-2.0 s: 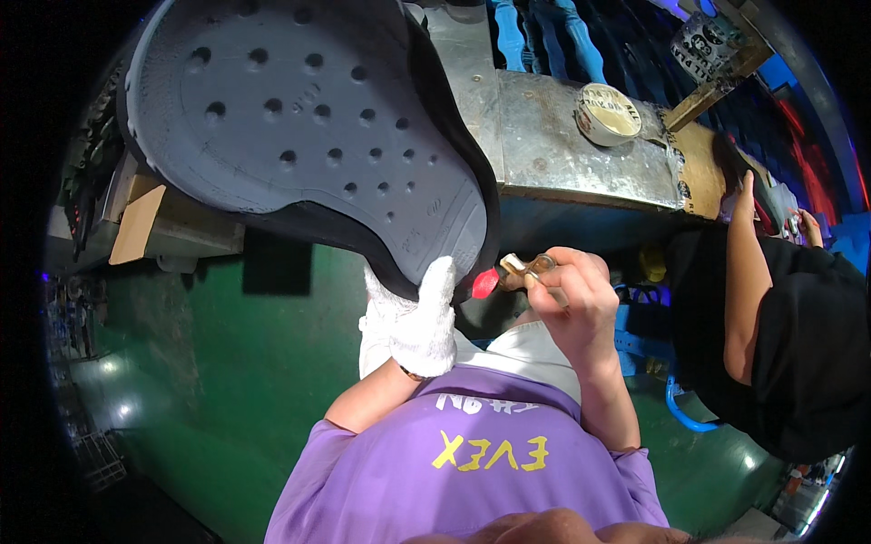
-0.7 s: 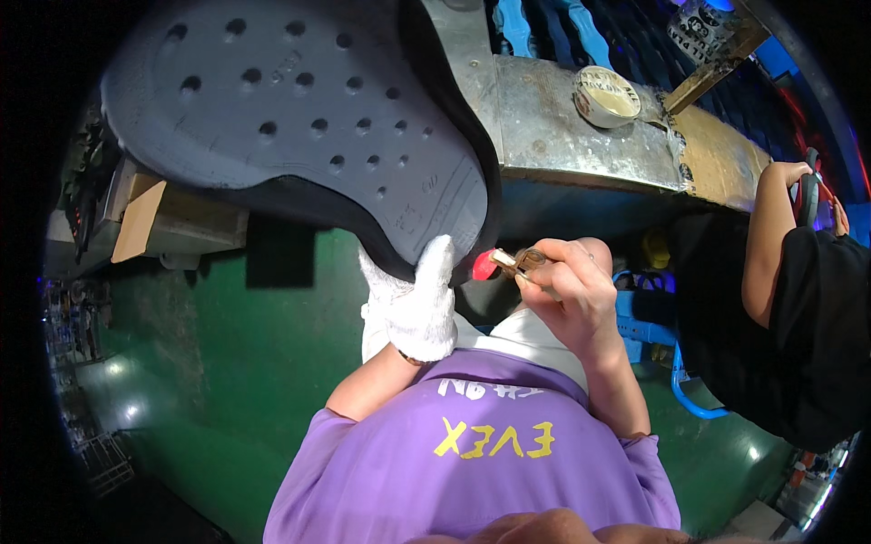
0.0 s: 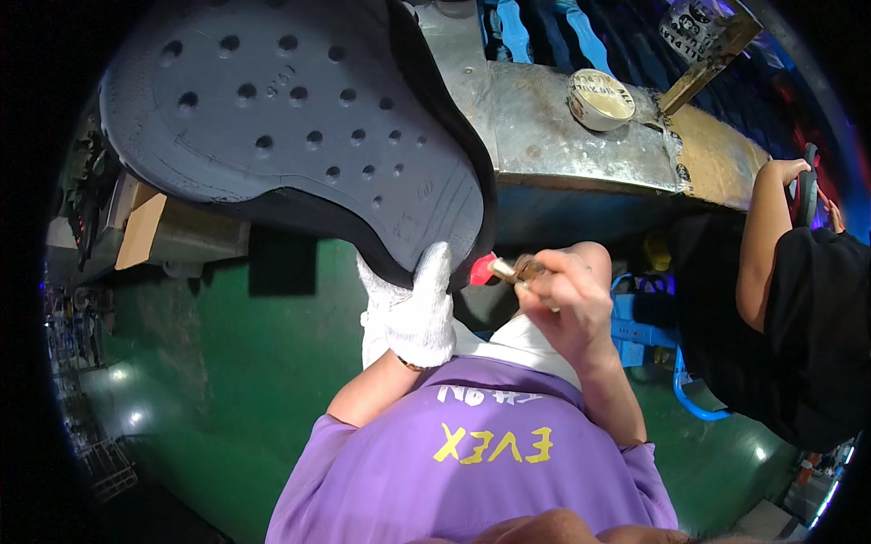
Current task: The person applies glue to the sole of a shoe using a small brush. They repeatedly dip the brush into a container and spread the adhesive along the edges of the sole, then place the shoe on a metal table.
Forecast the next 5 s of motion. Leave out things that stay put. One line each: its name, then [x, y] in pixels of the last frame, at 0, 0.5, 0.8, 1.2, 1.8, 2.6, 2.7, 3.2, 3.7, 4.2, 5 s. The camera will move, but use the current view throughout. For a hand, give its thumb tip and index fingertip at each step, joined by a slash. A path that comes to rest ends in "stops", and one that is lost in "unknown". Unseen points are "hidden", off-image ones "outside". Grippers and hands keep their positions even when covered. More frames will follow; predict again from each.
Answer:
small glue brush: [516, 271] [499, 302] [548, 287] [534, 286] [516, 285] [550, 277] [553, 272] [511, 262] [525, 248] [521, 252] [518, 268]
grey, black and red shoe sole: [313, 129] [329, 129] [512, 143] [710, 170] [711, 158] stops
grey, black and red shoe sole: hidden hidden [397, 43] [397, 43] [387, 49] [397, 143] [369, 138] [346, 145] [348, 146] [359, 140] [360, 147]
left hand: [432, 254]/[375, 222] [442, 248]/[383, 217] [494, 256]/[451, 207] [696, 185]/[681, 178] [392, 124]/[387, 111] [443, 225]/[428, 193] [439, 236]/[413, 199] [456, 258]/[444, 240] [451, 256]/[432, 239] [455, 253]/[441, 233] [450, 256]/[432, 231]
right hand: [521, 289]/[535, 284] [509, 321]/[523, 317] [551, 288]/[553, 286] [536, 289]/[538, 288] [526, 276]/[531, 282] [561, 277]/[565, 283] [563, 276]/[573, 280] [521, 273]/[530, 274] [533, 263]/[536, 264] [527, 267]/[538, 266] [521, 283]/[537, 279]

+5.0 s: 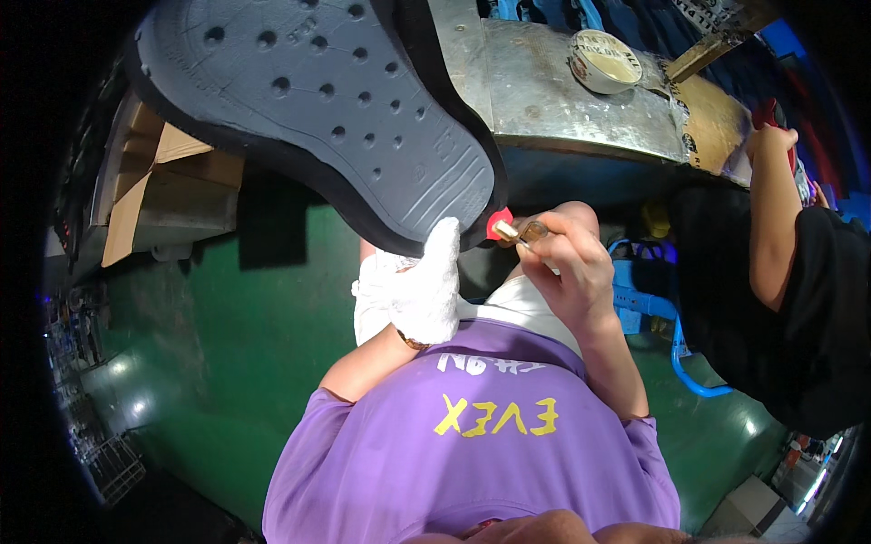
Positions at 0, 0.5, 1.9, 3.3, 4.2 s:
small glue brush: [517, 235] [532, 221] [531, 229] [523, 248] [510, 260]
grey, black and red shoe sole: [333, 106] [340, 105] [341, 110] [322, 121] [329, 110]
left hand: [442, 222]/[423, 195] [453, 223]/[432, 197] [454, 231]/[413, 206] [452, 233]/[435, 215] [449, 224]/[420, 200]
right hand: [520, 251]/[538, 247] [535, 238]/[552, 241] [529, 252]/[542, 246] [526, 265]/[539, 266] [517, 280]/[528, 277]

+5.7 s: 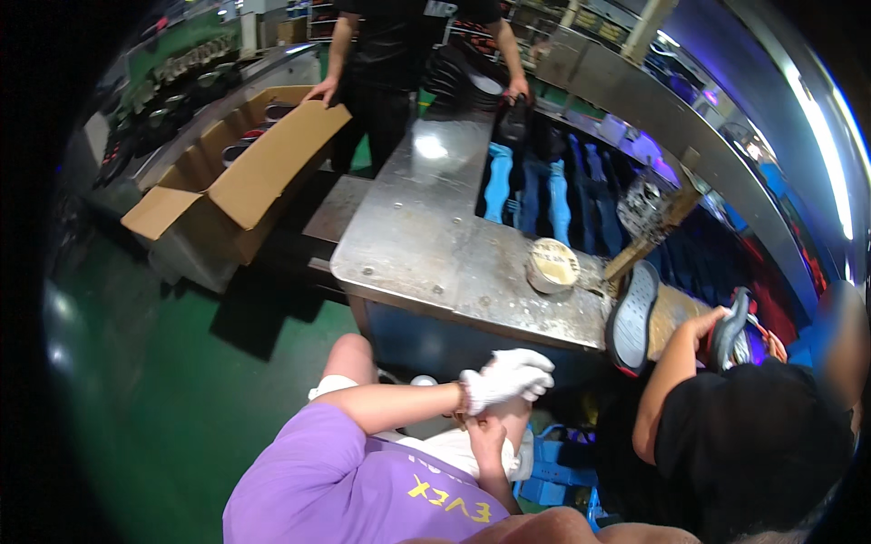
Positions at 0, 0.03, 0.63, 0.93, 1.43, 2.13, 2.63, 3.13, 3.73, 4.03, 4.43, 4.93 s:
small glue brush: hidden hidden [462, 408] [463, 408] [462, 407] [451, 409] [450, 410] [450, 408] [449, 410] [451, 410] [459, 403] [560, 293]
grey, black and red shoe sole: hidden hidden hidden hidden [349, 55] [349, 55] [349, 55] [349, 55] [349, 55] [349, 55] [349, 55] [460, 197]
left hand: [542, 366]/[547, 363] [517, 356]/[524, 352] [419, 402]/[412, 400] [423, 394]/[417, 393] [423, 395]/[418, 396] [417, 398]/[417, 394] [414, 398]/[413, 393] [408, 396]/[409, 393] [408, 396]/[409, 394] [415, 398]/[413, 393] [424, 376]/[431, 366] [444, 257]/[449, 245]
right hand: [467, 412]/[470, 416] [468, 412]/[471, 417] [466, 400]/[471, 404] [470, 399]/[475, 403] [469, 400]/[474, 404] [460, 402]/[467, 406] [456, 402]/[463, 408] [452, 401]/[459, 408] [453, 401]/[459, 407] [456, 404]/[463, 410] [471, 401]/[473, 404] [567, 299]/[575, 300]

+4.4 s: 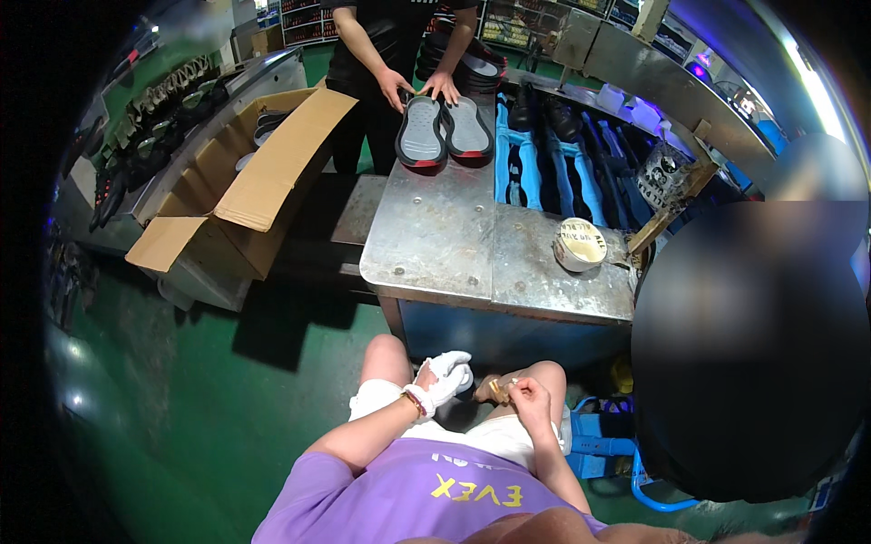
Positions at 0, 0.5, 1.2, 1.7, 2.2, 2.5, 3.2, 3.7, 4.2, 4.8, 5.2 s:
small glue brush: [498, 389] [589, 271] [575, 238] [594, 245] [535, 346] [495, 355] [492, 354] [509, 348] [488, 363] [494, 369] [515, 362]
grey, black and red shoe sole: [467, 131] [474, 186] [462, 266] [471, 265] [379, 220] [358, 228] [358, 239] [366, 239] stops
left hand: [462, 368]/[466, 357] [468, 248]/[471, 235] [412, 321]/[407, 297] [444, 291]/[449, 282] [441, 324]/[412, 297] [450, 338]/[425, 318] [465, 346]/[441, 325] [458, 343]/[442, 323] [444, 344]/[416, 323] [453, 347]/[429, 325] [447, 347]/[417, 321]
right hand: [509, 385]/[511, 389] [597, 277]/[605, 276] [590, 248]/[590, 249] [600, 251]/[606, 250] [545, 352]/[557, 352] [500, 366]/[509, 367] [497, 364]/[501, 367] [511, 359]/[519, 362] [493, 375]/[502, 372] [497, 380]/[511, 377] [517, 370]/[529, 371]

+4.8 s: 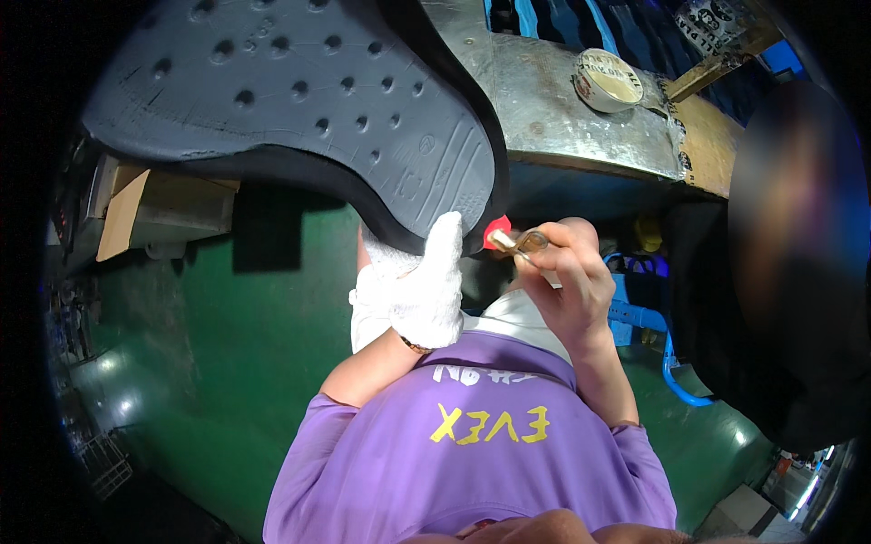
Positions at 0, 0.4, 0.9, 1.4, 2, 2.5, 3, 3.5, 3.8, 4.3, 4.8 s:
small glue brush: [516, 243] [544, 231] [514, 258] [532, 238] [533, 240] [520, 273] [539, 246] [539, 262] [576, 250] [547, 253] [531, 254]
grey, black and red shoe sole: [320, 98] [325, 97] [327, 95] [329, 96] [333, 93] [329, 94] [332, 97] [349, 87] [387, 76] [694, 198] [713, 149]
left hand: [456, 219]/[420, 191] [448, 219]/[404, 189] [453, 219]/[415, 189] [479, 226]/[467, 191] [452, 220]/[416, 187] [467, 226]/[460, 198] [460, 231]/[400, 200] [462, 228]/[415, 193] [506, 233]/[462, 183] [669, 226]/[661, 210] [455, 91]/[449, 58]
right hand: [521, 257]/[541, 255] [547, 242]/[565, 245] [516, 272]/[533, 271] [530, 259]/[549, 258] [531, 260]/[547, 259] [519, 289]/[531, 287] [534, 268]/[553, 265] [540, 281]/[556, 279] [575, 260]/[587, 264] [546, 259]/[556, 248] [540, 251]/[544, 254]

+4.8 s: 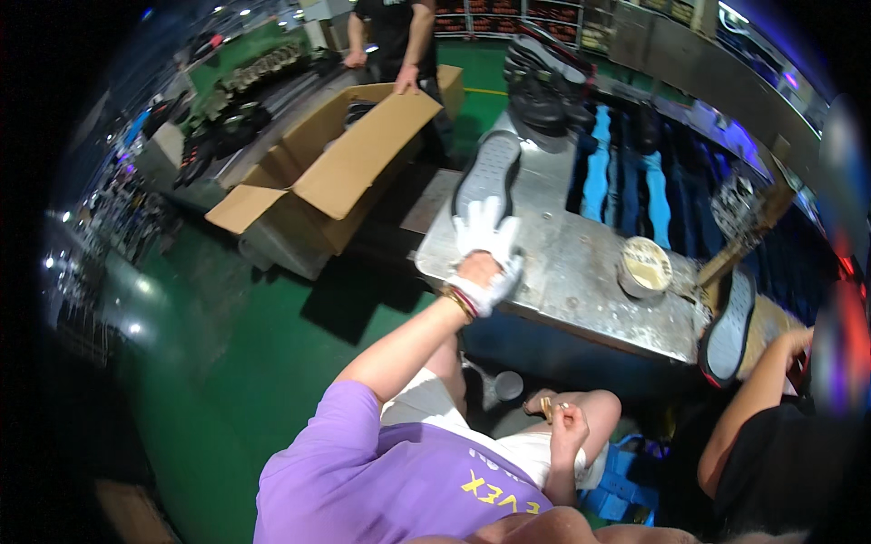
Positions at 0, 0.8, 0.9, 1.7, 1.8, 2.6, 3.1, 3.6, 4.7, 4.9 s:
small glue brush: [548, 409] [546, 409] [551, 415] [517, 380] [521, 380] [516, 385] [513, 391] [513, 402] [511, 412] [514, 404]
grey, black and red shoe sole: [487, 180] [491, 263] [498, 264] [426, 240] [429, 241] [432, 244] [427, 238] [420, 238] stops
left hand: [519, 256]/[521, 229] [494, 318]/[503, 313] [487, 318]/[492, 309] [478, 367]/[448, 329] [478, 368]/[446, 330] [478, 370]/[446, 335] [477, 366]/[453, 335] [476, 369]/[452, 335] stops
right hand: [558, 408]/[561, 412] [556, 409]/[558, 414] [559, 410]/[561, 415] [516, 393]/[523, 394] [520, 394]/[525, 394] [517, 401]/[524, 399] [511, 408]/[522, 411] [510, 422]/[522, 417] [509, 425]/[518, 427] [514, 418]/[524, 418]

